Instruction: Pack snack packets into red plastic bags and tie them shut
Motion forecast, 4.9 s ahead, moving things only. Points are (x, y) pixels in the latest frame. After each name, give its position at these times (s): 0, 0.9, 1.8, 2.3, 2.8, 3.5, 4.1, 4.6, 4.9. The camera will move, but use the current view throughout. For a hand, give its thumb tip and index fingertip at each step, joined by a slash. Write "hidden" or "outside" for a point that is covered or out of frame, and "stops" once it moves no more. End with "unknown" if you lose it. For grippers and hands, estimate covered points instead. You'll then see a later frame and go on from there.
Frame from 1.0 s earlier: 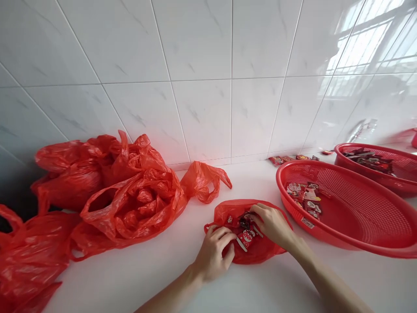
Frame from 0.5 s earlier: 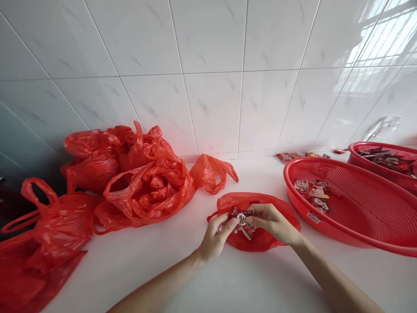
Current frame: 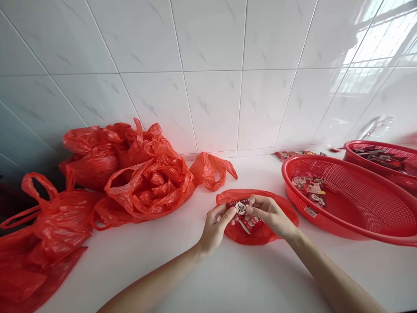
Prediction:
red plastic bag of snacks: (254, 221) (254, 221) (254, 221) (254, 218) (255, 220) (249, 209) (235, 199) stops
dark red snack packet with white label: (240, 208) (244, 206) (245, 205) (245, 215) (242, 221) (249, 203) hidden hidden hidden
left hand: (237, 207)/(241, 215) (239, 210)/(233, 226) (235, 211)/(235, 223) (223, 216)/(229, 202) (220, 219)/(227, 201) (217, 214)/(220, 189) (186, 186)/(189, 166) (203, 184)/(205, 169) (193, 183)/(199, 164)
right hand: (247, 209)/(250, 213) (248, 209)/(246, 213) (252, 198)/(254, 208) (247, 203)/(249, 210) (244, 222)/(242, 215) (262, 198)/(250, 187) (263, 194)/(255, 188) (259, 193)/(258, 194) (269, 178)/(268, 185)

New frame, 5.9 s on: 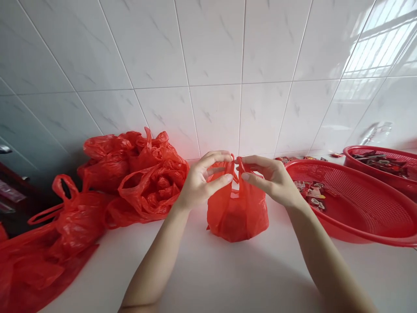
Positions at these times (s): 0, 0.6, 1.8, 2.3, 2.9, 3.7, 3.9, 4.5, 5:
red plastic bag of snacks: (237, 211) (237, 211) (237, 211) (237, 212) (236, 209) (237, 196) (237, 195) (232, 198) (235, 209)
left hand: (233, 176)/(235, 162) (233, 177)/(229, 155) (241, 171)/(240, 159) (240, 169)/(239, 168) (240, 168)/(240, 166) (211, 152)/(213, 147) (210, 170)/(205, 149) (203, 159)/(202, 160) (234, 170)/(231, 171)
right hand: (241, 175)/(233, 166) (243, 178)/(234, 167) (241, 176)/(244, 165) (242, 170)/(242, 174) (245, 165)/(247, 167) (247, 157)/(246, 171) (250, 155)/(252, 168) (246, 157)/(254, 171) (229, 187)/(234, 193)

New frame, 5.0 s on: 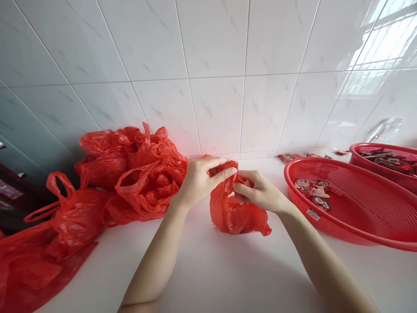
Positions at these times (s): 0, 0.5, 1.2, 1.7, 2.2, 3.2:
red plastic bag of snacks: (237, 210) (236, 208) (232, 204) (227, 201) (227, 202) (226, 205)
left hand: (236, 169)/(233, 169) (239, 171)/(215, 191) (231, 160)/(235, 170) (213, 170)/(217, 170) (221, 168)/(223, 173) (221, 173)/(221, 170)
right hand: (231, 186)/(236, 193) (244, 186)/(234, 181) (240, 174)/(233, 176) (262, 213)/(266, 227) (249, 200)/(233, 196) (251, 220)/(246, 234)

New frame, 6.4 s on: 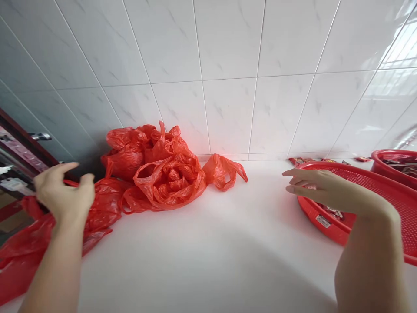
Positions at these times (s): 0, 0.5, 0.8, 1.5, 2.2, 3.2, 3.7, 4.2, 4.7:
red plastic bag stuffed with bags: (171, 182) (173, 181) (184, 176) (212, 196) (216, 188) (207, 155) stops
thin red plastic bag: hidden hidden hidden hidden (146, 200) (205, 201) (233, 185) (239, 170) (252, 161)
right hand: (288, 186)/(283, 177) (276, 190)/(272, 181) (270, 191)/(264, 181) (235, 217)/(220, 198) (231, 207)/(235, 210) (234, 200)/(227, 188) (237, 186)/(245, 190) (258, 167)/(270, 173) (266, 152)/(277, 167)

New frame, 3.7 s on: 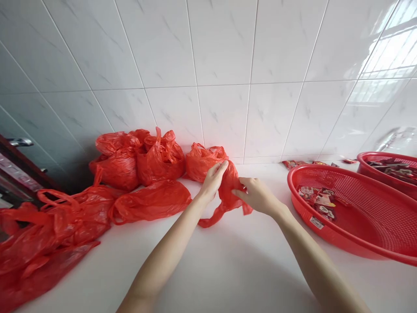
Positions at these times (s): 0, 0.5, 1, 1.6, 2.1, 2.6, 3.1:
thin red plastic bag: (230, 190) (236, 175) (248, 166) (235, 175) (247, 203) (236, 198) (239, 208)
left hand: (231, 162)/(226, 174) (223, 166)/(220, 164) (234, 169)/(236, 168) (232, 177)/(230, 187) (227, 218)/(226, 218) (222, 217)/(221, 210) (210, 218)/(214, 215)
right hand: (234, 190)/(241, 194) (254, 171)/(266, 177) (261, 156)/(272, 171) (250, 189)/(261, 198) (269, 175)/(269, 177) (246, 211)/(252, 215) (263, 223)/(257, 210)

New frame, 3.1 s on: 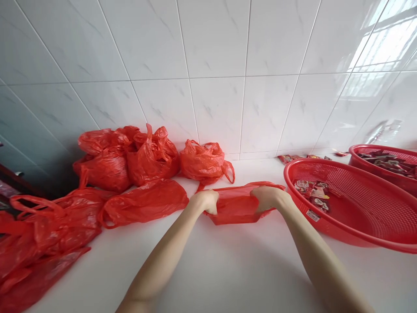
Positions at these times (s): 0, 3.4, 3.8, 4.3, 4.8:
pink and red snack packet: (319, 192) (319, 192) (312, 192) (313, 186) (315, 181)
left hand: (207, 216)/(212, 213) (261, 283)/(266, 290) stops
right hand: (261, 219)/(254, 205) (315, 209)/(309, 197) (316, 204)/(311, 197) unknown

